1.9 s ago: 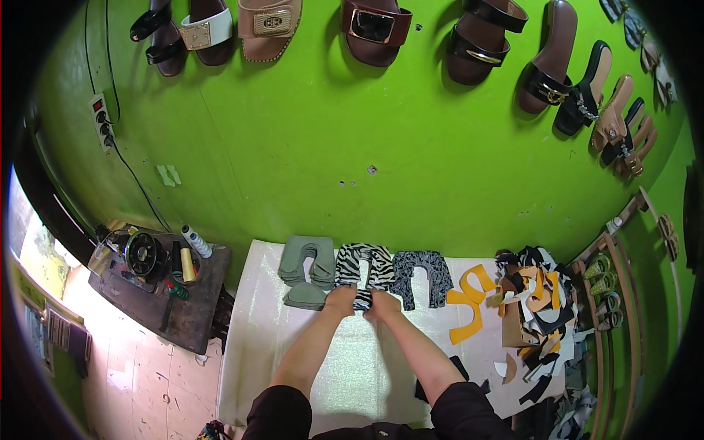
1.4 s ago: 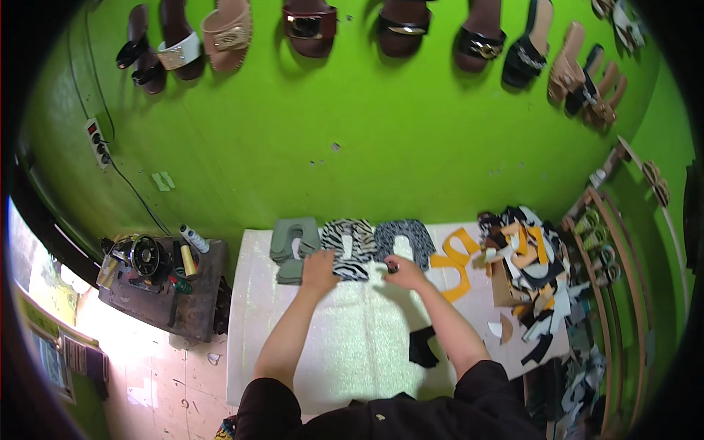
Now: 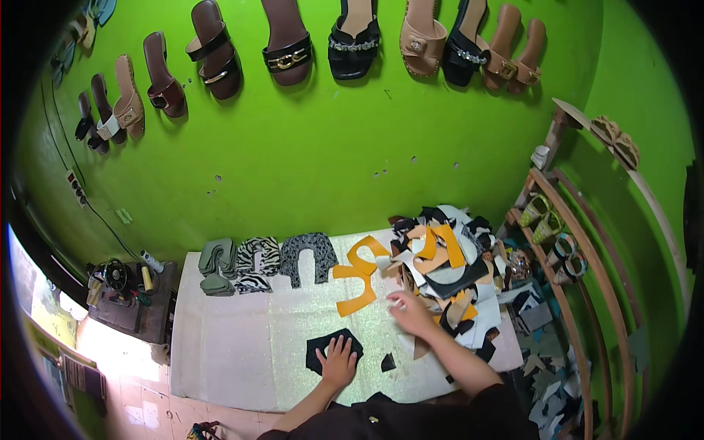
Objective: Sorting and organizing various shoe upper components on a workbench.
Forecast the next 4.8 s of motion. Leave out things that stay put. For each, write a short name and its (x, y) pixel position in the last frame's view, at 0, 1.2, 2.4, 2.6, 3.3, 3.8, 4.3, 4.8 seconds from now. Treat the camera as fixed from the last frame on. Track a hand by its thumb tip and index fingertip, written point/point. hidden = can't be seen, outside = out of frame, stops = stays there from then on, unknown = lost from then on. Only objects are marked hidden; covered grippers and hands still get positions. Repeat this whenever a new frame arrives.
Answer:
black patterned U-shaped upper: hidden (444, 198) (341, 352) (333, 349) (330, 340) (328, 338) (337, 339) (337, 339)
left hand: (355, 355)/(348, 340) (327, 329)/(327, 323) (333, 350)/(336, 347) (340, 365)/(340, 365) (315, 344)/(312, 344) (332, 360)/(298, 344) (333, 358)/(315, 341) (325, 350)/(315, 339)
right hand: (390, 310)/(390, 299) (453, 202)/(444, 195) (360, 358)/(352, 336) (352, 356)/(351, 326) (344, 337)/(346, 333) (341, 357)/(355, 328) (340, 355)/(345, 333) (360, 349)/(361, 339)

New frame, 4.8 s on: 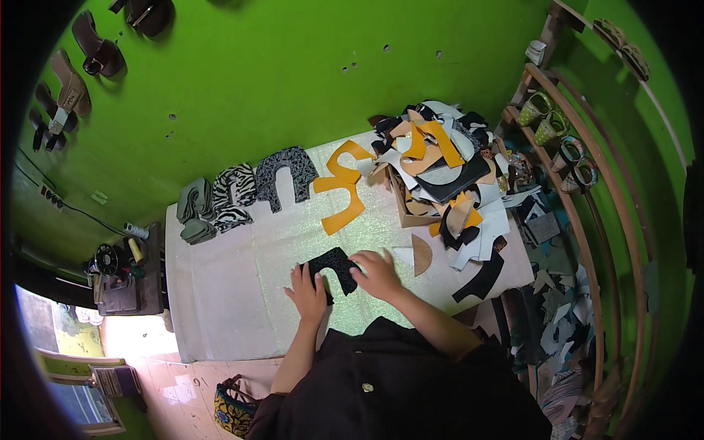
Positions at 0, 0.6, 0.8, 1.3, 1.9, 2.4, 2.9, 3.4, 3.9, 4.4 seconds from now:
black patterned U-shaped upper: (449, 222) (455, 217) (452, 221) (358, 273) (327, 260) stops
left hand: (317, 277)/(306, 265) (314, 262)/(313, 254) (344, 265)/(339, 254) (344, 282)/(343, 275) (296, 277)/(300, 274) (318, 291)/(303, 268) (315, 280)/(305, 264) (316, 285)/(303, 273) (314, 286)/(316, 270) (314, 287)/(315, 271)
right hand: (354, 270)/(354, 259) (469, 216)/(468, 214) (469, 208)/(468, 203) (365, 277)/(366, 262) (349, 260)/(349, 246) (340, 270)/(331, 254) (345, 261)/(338, 247) (342, 262)/(339, 248) (343, 257)/(342, 249) (321, 305)/(318, 289)

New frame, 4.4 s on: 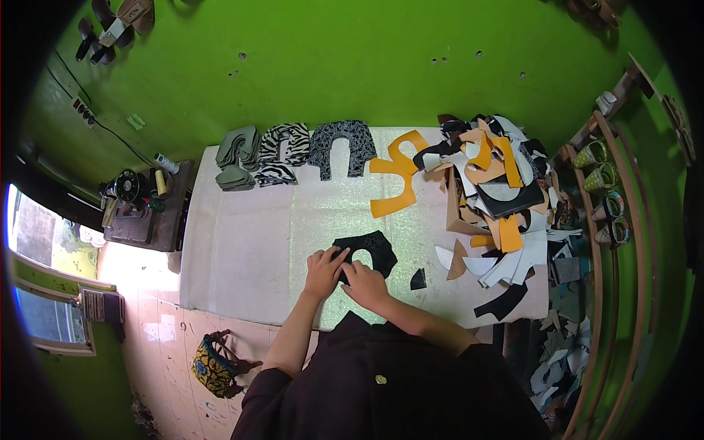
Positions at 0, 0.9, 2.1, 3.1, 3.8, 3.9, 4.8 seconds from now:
plain black U-shaped upper: hidden hidden hidden (538, 174) (534, 176) (539, 163) (481, 232)
left hand: (343, 266)/(348, 249) (366, 256)/(369, 238) (384, 238)/(386, 228) (386, 239)/(389, 235) (376, 238)/(381, 235) (371, 237)/(374, 234) (398, 256)/(401, 246)
right hand: (345, 285)/(347, 269) (375, 285)/(380, 259) (520, 176)/(522, 167) (537, 174)/(540, 170) (543, 172)/(545, 172) (555, 157)/(555, 160) (483, 226)/(479, 211)

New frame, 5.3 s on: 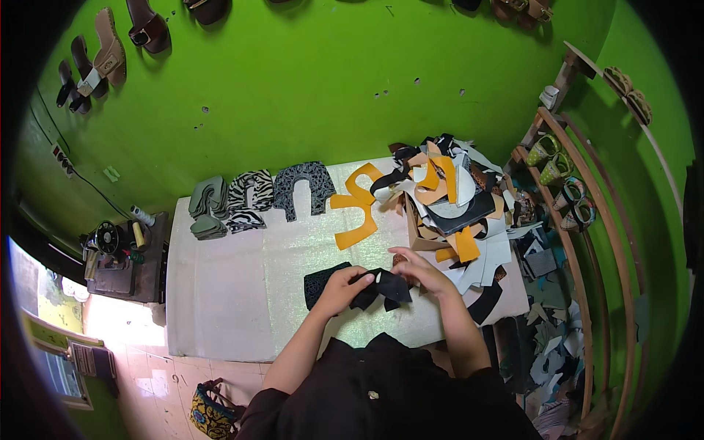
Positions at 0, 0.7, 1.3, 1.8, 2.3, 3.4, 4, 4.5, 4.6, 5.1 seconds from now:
plain black U-shaped upper: (380, 284) (341, 292) (312, 301) (326, 300) (323, 289) (324, 274) (335, 272) stops
left hand: (371, 279)/(372, 279) (338, 292)/(344, 286) (321, 300)/(322, 292) (335, 307)/(334, 298) (312, 298)/(309, 296) (315, 290)/(310, 275) (329, 288)/(319, 270) (336, 287)/(330, 272) (334, 284)/(329, 270) (349, 271)/(352, 264)
right hand: (395, 270)/(390, 254) (475, 212)/(499, 184) (393, 321)/(382, 300) (449, 233)/(470, 206) (352, 298)/(350, 291) (345, 278)/(346, 268) (338, 285)/(336, 266) (346, 291)/(345, 273) (352, 286)/(349, 268) (454, 147)/(456, 147)

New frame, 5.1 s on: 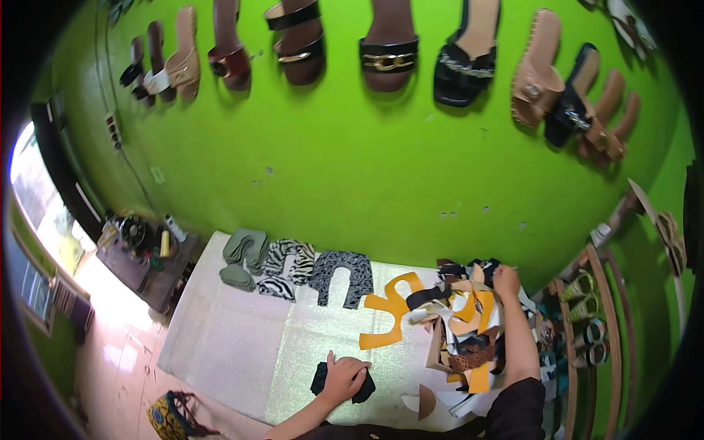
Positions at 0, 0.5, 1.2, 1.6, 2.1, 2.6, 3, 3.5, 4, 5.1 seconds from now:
plain black U-shaped upper: hidden hidden (474, 279) (495, 271) (463, 321) (389, 373) (373, 385) (337, 376) (340, 369) (340, 369)
left hand: (362, 371)/(367, 366) (353, 367)/(358, 363) (400, 321)/(404, 316) (440, 325)/(446, 318) (428, 318)/(429, 298) (374, 382)/(374, 377) (340, 390)/(339, 386) (301, 372)/(304, 375) (326, 382)/(326, 369) (349, 387)/(358, 374)
right hand: (495, 273)/(497, 272) (486, 283)/(494, 277) (468, 286)/(471, 288) (503, 275)/(505, 273) (470, 330)/(467, 324) (408, 382)/(407, 377) (391, 381)/(389, 374) (367, 387)/(366, 376) (355, 392)/(357, 371) (354, 394)/(359, 380)

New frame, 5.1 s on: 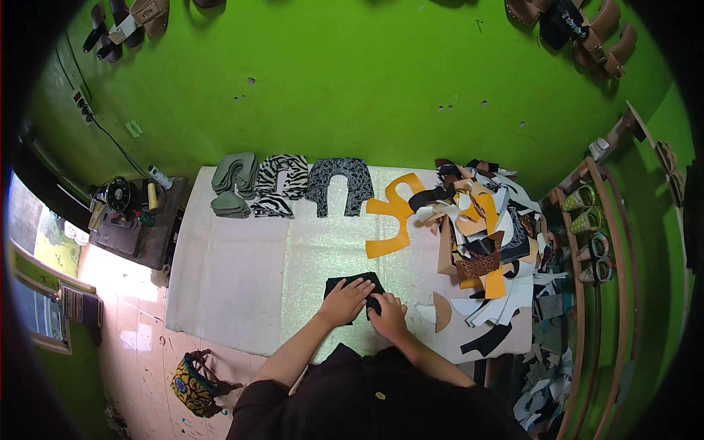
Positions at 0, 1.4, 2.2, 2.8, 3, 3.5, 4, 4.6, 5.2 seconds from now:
dark curved strap piece: (427, 197) (426, 181) (389, 297) (528, 232) hidden hidden hidden hidden hidden
wide black curved upper: hidden hidden hidden hidden hidden (475, 169) (472, 168) (487, 185) (419, 272)
left hand: (364, 303)/(372, 287) (371, 287)/(360, 267) (397, 306)/(396, 276) (404, 288)/(403, 285) (399, 281)/(398, 278) (383, 270)/(382, 268) (392, 259)/(391, 257) (428, 235)/(424, 209) (373, 260)/(381, 258)
right hand: (370, 311)/(373, 294) (442, 179)/(435, 173) (411, 304)/(401, 299) (538, 227)/(541, 211) (497, 185)/(496, 175) (464, 166)/(476, 176) (478, 170)/(476, 172) (490, 172)/(484, 171) (469, 302)/(464, 299)

